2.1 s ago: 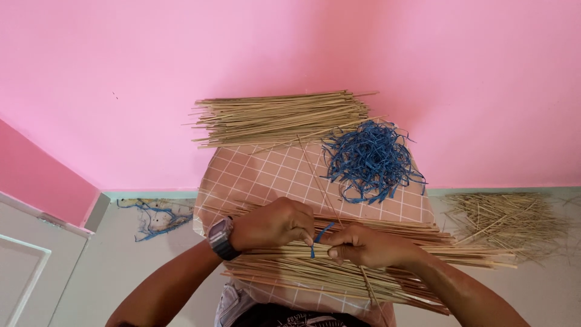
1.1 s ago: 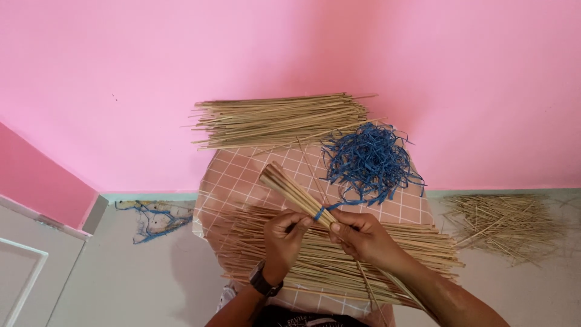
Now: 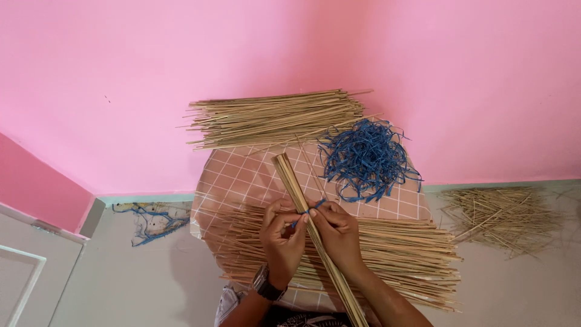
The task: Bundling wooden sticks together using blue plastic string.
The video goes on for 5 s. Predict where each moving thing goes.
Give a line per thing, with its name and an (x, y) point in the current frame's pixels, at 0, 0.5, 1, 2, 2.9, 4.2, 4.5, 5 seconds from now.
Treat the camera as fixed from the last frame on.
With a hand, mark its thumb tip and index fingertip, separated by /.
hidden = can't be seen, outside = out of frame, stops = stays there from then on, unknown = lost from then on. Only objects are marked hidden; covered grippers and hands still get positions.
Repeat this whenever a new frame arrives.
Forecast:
short blue plastic string: (305, 213) (301, 216) (297, 215) (296, 217) stops
left hand: (309, 217)/(303, 220) (300, 224)/(296, 222) (294, 222)/(288, 212) (293, 223)/(294, 220) (292, 221)/(295, 224) (295, 219)/(294, 218) (285, 221)/(288, 215) (289, 218)/(293, 216)
right hand: (312, 214)/(306, 212) (301, 216)/(300, 208) (300, 217)/(298, 212) (302, 218)/(298, 219) (298, 219)/(300, 224) (296, 220)/(299, 222) (300, 221)/(303, 213) (299, 222)/(304, 213)

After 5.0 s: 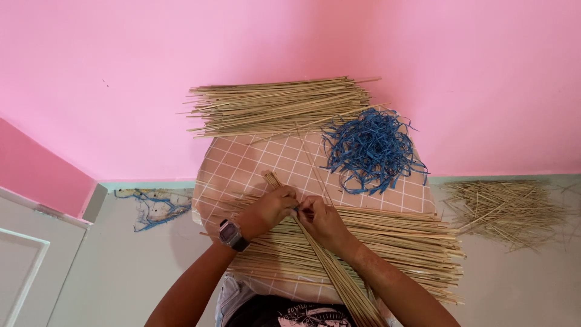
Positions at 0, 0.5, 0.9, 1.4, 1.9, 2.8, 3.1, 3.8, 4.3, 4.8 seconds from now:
bundle of wooden sticks: (322, 254) (321, 253) (319, 252) (318, 251) (318, 253) (319, 251) (326, 247) (388, 228) (384, 222) (380, 221)
short blue plastic string: (295, 213) (295, 211) (293, 212) (292, 212) (290, 214) (291, 210) (298, 205) (375, 177) (370, 170) (370, 177)
long blue plastic string: hidden hidden hidden hidden hidden hidden hidden hidden (348, 165) (345, 138)
left hand: (290, 213)/(295, 211) (287, 211)/(296, 211) (284, 216)/(294, 210) (288, 214)/(291, 211) (286, 212)/(287, 212) (278, 204)/(282, 197) (274, 203)/(277, 200) (339, 176)/(349, 167) (352, 175)/(350, 168) (340, 136)/(345, 136)
right hand: (300, 216)/(305, 208) (305, 213)/(303, 204) (306, 216)/(296, 214) (306, 218)/(303, 217) (307, 222)/(300, 218) (295, 243)/(304, 223) (301, 231)/(305, 233) (376, 199)/(374, 189) (383, 185)/(370, 179) (380, 185)/(361, 182)

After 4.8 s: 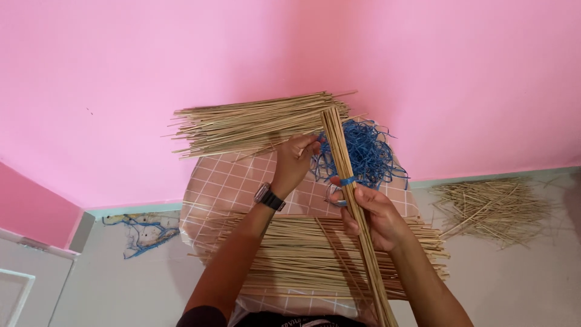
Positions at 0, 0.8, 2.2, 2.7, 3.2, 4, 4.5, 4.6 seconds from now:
bundle of wooden sticks: (360, 223) (337, 228) (324, 244) (326, 242) (337, 242) (332, 244) (332, 230) (336, 226)
short blue plastic string: (347, 181) (318, 190) (292, 209) (292, 207) (295, 208) (301, 209) (303, 200) (306, 195)
long blue plastic string: (322, 145) (298, 190) (257, 198) (244, 213) (245, 215) (248, 221) (245, 221) (243, 220)
left hand: (318, 144)/(322, 143) (283, 193)/(290, 198) (243, 200)/(230, 188) (283, 213)/(286, 202) (289, 208)/(290, 204) (294, 211)/(296, 212) (296, 201)/(297, 201) (297, 195)/(298, 197)
right hand: (356, 188)/(340, 187) (324, 201)/(315, 174) (293, 227)/(303, 205) (294, 222)/(302, 201) (303, 208)/(307, 210) (305, 205)/(309, 201) (309, 210)/(305, 196) (308, 211)/(308, 192)

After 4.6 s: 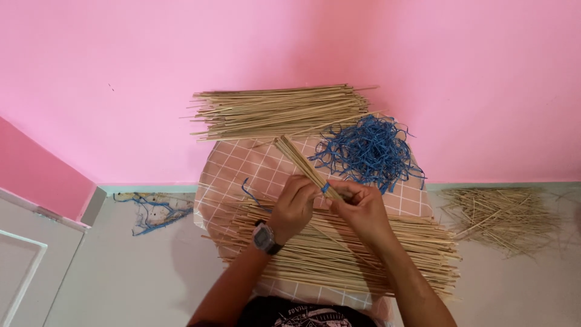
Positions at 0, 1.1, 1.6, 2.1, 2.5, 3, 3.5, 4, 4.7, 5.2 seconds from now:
bundle of wooden sticks: (354, 221) (352, 227) (352, 229) (355, 229) (358, 228) (369, 237) (388, 243) (388, 237) (387, 234) (383, 235)
short blue plastic string: (326, 188) (321, 190) (325, 195) (326, 198) (326, 201) (326, 229) (319, 232) (329, 203) (334, 204) (336, 212)
long blue plastic string: (263, 207) (301, 232) (309, 235) (310, 233) (314, 205) (319, 215) (317, 213) (325, 205) (333, 207) (336, 214)
left hand: (319, 187)/(320, 189) (322, 194)/(320, 200) (319, 197)/(321, 206) (322, 198)/(324, 206) (320, 201)/(319, 207) (313, 203)/(313, 206) (316, 198)/(314, 197) (319, 210)/(325, 205) (330, 216)/(336, 215) (330, 225)/(332, 224)
right hand: (327, 204)/(328, 185) (324, 205)/(324, 186) (331, 199)/(325, 192) (332, 194)/(330, 197) (336, 196)/(334, 200) (332, 223)/(330, 226) (326, 232)/(319, 224) (333, 205)/(332, 207) (344, 203)/(338, 202) (343, 205)/(347, 221)

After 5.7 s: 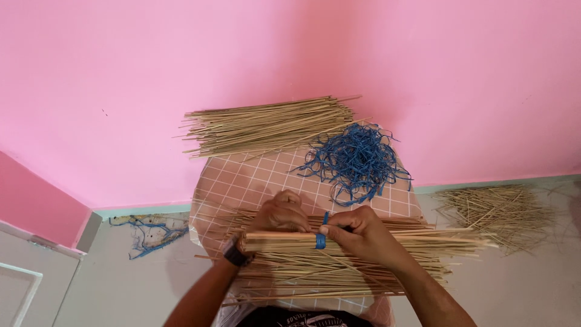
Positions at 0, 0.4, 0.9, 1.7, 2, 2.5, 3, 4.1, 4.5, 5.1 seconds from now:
bundle of wooden sticks: (368, 242) (376, 242) (387, 238) (316, 186) (304, 205) (305, 207) (307, 207) (310, 206) (316, 207) (315, 208)
long blue plastic string: (322, 238) (317, 243) (324, 224) (294, 228) (296, 226) (294, 230) (295, 234) (303, 231) (305, 233) (313, 234)
left hand: (303, 236)/(310, 229) (307, 217)/(310, 218) (318, 231)/(320, 225) (296, 239)/(297, 235) (299, 235)/(299, 235) (300, 239)/(298, 235) (300, 238)/(293, 221) (301, 234)/(301, 225) (306, 236)/(307, 227) (313, 238)/(312, 230)
right hand: (325, 231)/(328, 244) (319, 239)/(323, 248) (326, 222)/(334, 235) (300, 222)/(290, 215) (300, 217)/(300, 228) (301, 228)/(301, 231) (307, 240)/(298, 232) (302, 229)/(300, 229) (311, 239)/(300, 227) (317, 231)/(310, 231)

